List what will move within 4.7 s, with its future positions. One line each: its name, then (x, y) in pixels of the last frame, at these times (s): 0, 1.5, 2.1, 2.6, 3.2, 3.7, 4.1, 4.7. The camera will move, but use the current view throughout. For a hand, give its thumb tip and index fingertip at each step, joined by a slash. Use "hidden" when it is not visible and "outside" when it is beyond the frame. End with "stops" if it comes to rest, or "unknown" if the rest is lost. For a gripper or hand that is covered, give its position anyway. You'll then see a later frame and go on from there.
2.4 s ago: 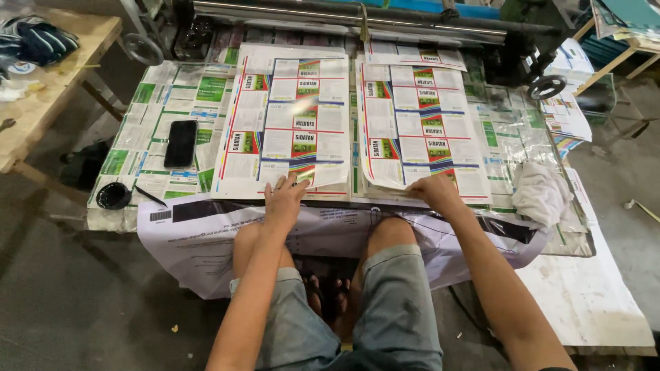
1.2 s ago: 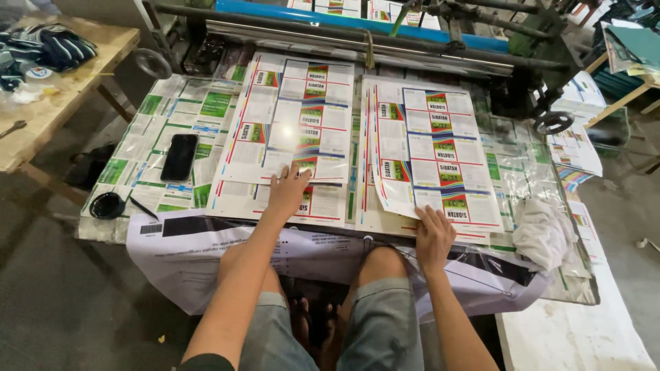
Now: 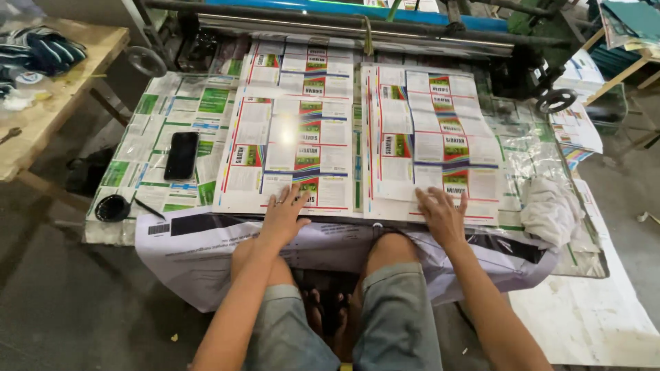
printed packaging sheet: (435, 136) (423, 76) (423, 76) hidden hidden hidden hidden hidden
printed packaging sheet: (292, 153) (284, 134) (291, 136) (296, 119) (301, 88) (303, 76) (304, 60) (304, 60)
printed packaging sheet: hidden (431, 160) (429, 151) (440, 144) (426, 137) (428, 131) (433, 134) (428, 124)
printed packaging sheet: hidden hidden hidden (287, 157) (287, 157) (287, 157) (287, 157) (290, 138)
left hand: (309, 225)/(308, 193) (305, 199)/(307, 182) (304, 206)/(309, 191) (301, 189)/(305, 175) (310, 152)/(312, 139) (326, 147)/(325, 125) (312, 220)/(309, 190) (310, 198)/(311, 193)
right hand: (426, 201)/(427, 184) (414, 213)/(418, 174) (429, 210)/(426, 209) (446, 200)/(445, 190) (437, 215)/(434, 200) (436, 212)/(431, 196) (434, 201)/(427, 183) (412, 203)/(419, 178)

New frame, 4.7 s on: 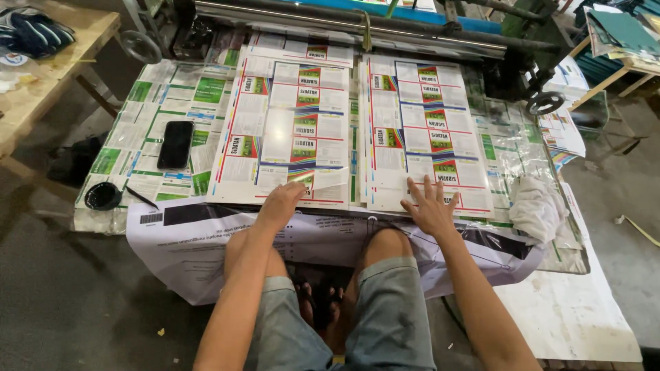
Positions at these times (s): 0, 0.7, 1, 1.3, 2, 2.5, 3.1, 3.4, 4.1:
printed packaging sheet: (421, 124) (422, 103) (421, 87) (421, 87) hidden hidden hidden hidden hidden
printed packaging sheet: (289, 129) (284, 123) (284, 124) (282, 123) (299, 116) (307, 84) (303, 62) stops
printed packaging sheet: hidden (429, 171) (429, 171) (429, 171) (446, 136) (451, 122) (444, 125) (435, 136) (427, 128)
left hand: (303, 194)/(304, 189) (306, 201)/(300, 194) (304, 195)/(303, 188) (299, 190)/(303, 173) (304, 183)/(307, 170) (305, 153)/(312, 140) (315, 166)/(318, 143) (301, 220)/(298, 185) (304, 217)/(304, 188)
right hand: (402, 201)/(410, 177) (397, 164)/(408, 141) (397, 194)/(411, 161) (416, 213)/(412, 191) (422, 207)/(419, 196) (420, 207)/(419, 194) (417, 205)/(416, 194) (425, 195)/(420, 186) (398, 205)/(406, 179)

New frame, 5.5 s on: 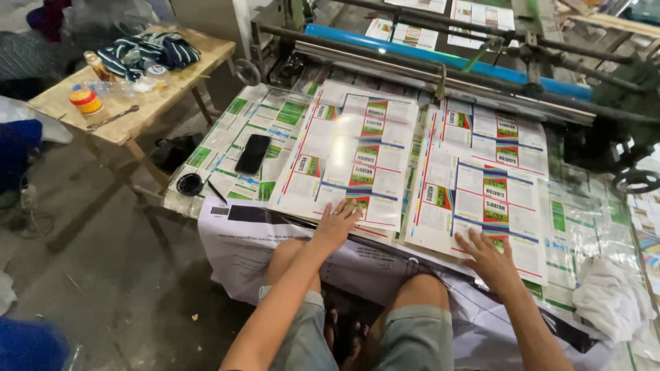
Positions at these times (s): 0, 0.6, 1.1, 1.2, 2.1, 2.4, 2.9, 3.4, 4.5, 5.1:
printed packaging sheet: (353, 155) (346, 152) (359, 148) (368, 144) (381, 114) (381, 108) (379, 92) (379, 92) hidden hidden
printed packaging sheet: (480, 211) (480, 178) (491, 174) (488, 180) (492, 178) (494, 175) (489, 176) (481, 176) (484, 146) (487, 125)
printed packaging sheet: hidden hidden hidden hidden (356, 172) (356, 172) (356, 172) (356, 172) (364, 138) (358, 141)
left hand: (346, 225)/(358, 207) (352, 222)/(360, 206) (350, 221)/(360, 206) (352, 219)/(360, 203) (366, 177)/(372, 163) (370, 165)/(377, 149) (353, 239)/(360, 205) (353, 230)/(358, 209) (352, 216)/(350, 214) (352, 204)/(359, 192)
right hand: (465, 263)/(458, 236) (466, 248)/(473, 244) (486, 232)/(485, 221) (465, 249)/(463, 237) (465, 249)/(467, 233) (466, 249)/(467, 235) (466, 248)/(466, 234) (458, 259)/(469, 235) (448, 205)/(465, 183) (453, 249)/(454, 226)

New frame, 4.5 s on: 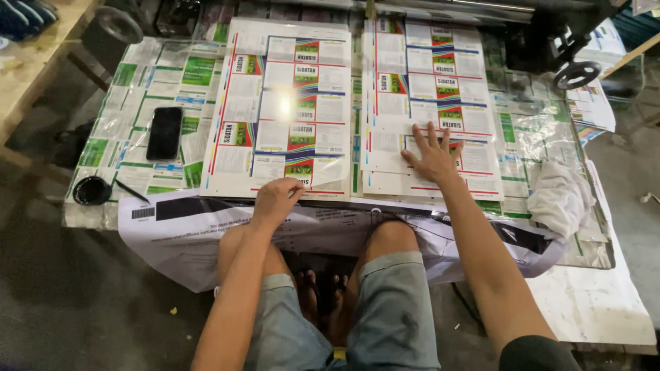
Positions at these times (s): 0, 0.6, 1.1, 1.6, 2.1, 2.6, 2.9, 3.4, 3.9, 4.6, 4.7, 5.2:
printed packaging sheet: (429, 82) (429, 57) (429, 57) hidden hidden hidden hidden hidden hidden hidden hidden hidden
printed packaging sheet: (284, 108) (273, 120) (286, 116) (293, 69) (290, 54) (303, 30) (303, 30) (303, 30) hidden hidden hidden hidden
printed packaging sheet: (433, 172) (433, 172) (449, 145) (446, 115) (425, 101) (447, 112) (458, 124) (446, 92) (423, 59) (423, 59) (423, 59) hidden
printed packaging sheet: hidden hidden hidden (292, 142) (292, 142) (292, 142) (292, 142) (292, 142) (280, 116) (264, 129) (264, 131) (291, 105)
printed packaging sheet: hidden hidden hidden hidden hidden hidden hidden (442, 177) (442, 177) (442, 177) (427, 157) (459, 133)
left hand: (302, 190)/(300, 188) (298, 179)/(303, 164) (300, 183)/(307, 173) (303, 141)/(309, 134) (310, 120)/(315, 109) (315, 184)/(309, 152) (309, 206)/(300, 173) (304, 194)/(302, 179) (300, 200)/(302, 181) (299, 195)/(304, 174) (301, 194)/(305, 173) (306, 175)/(309, 157)
right hand: (401, 153)/(415, 125) (413, 198)/(411, 174) (431, 199)/(432, 198) (427, 200)/(425, 197) (428, 193)/(422, 184) (426, 196)/(420, 178) (415, 194)/(421, 170) (405, 171)/(416, 143) (406, 151)/(417, 124) (428, 202)/(420, 183) (439, 199)/(430, 189) (434, 197)/(431, 186)

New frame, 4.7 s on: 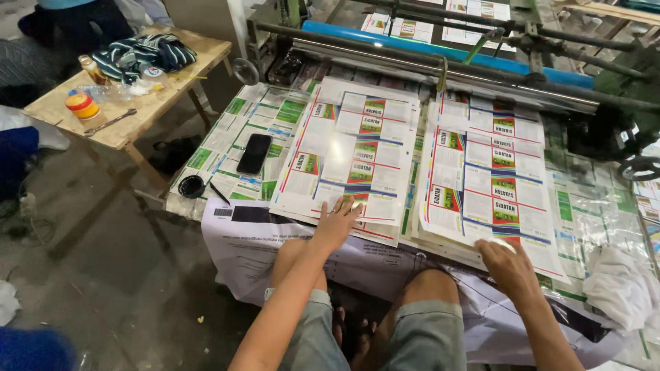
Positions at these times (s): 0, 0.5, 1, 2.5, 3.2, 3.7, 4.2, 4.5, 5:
printed packaging sheet: (351, 153) (372, 138) (374, 113) (381, 78) hidden hidden hidden hidden hidden
printed packaging sheet: (490, 191) (522, 170) (515, 144) (491, 169) (487, 142) (504, 117) (504, 117) (504, 117) hidden
printed packaging sheet: hidden (334, 208) (334, 208) (334, 208) (351, 158) (351, 152) stops
printed packaging sheet: hidden hidden hidden hidden (495, 197) (495, 197) (495, 197) (519, 167) (506, 165)
left hand: (352, 222)/(360, 204) (360, 206)/(366, 191) (366, 178)/(372, 163) (356, 239)/(363, 214) (353, 239)/(363, 214) (357, 217)/(363, 206) (357, 219)/(366, 199) (357, 216)/(366, 197) (355, 221)/(364, 202)
right hand: (488, 256)/(480, 245) (483, 253)/(481, 241) (478, 254)/(477, 239) (456, 249)/(470, 223) (456, 214)/(473, 191) (450, 216)/(470, 191) (477, 243)/(469, 220) (490, 220)/(491, 216) (498, 240)/(496, 230)

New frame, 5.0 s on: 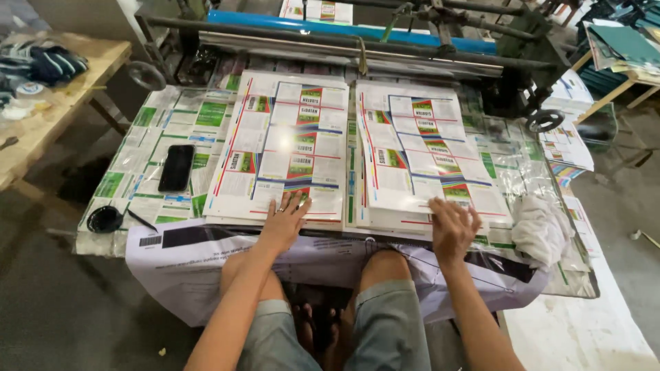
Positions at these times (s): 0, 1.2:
printed packaging sheet: (286, 144) (297, 91)
printed packaging sheet: (425, 153) (405, 126)
left hand: (302, 221)/(308, 199) (315, 167)/(319, 151)
right hand: (436, 213)/(433, 205) (415, 224)/(412, 214)

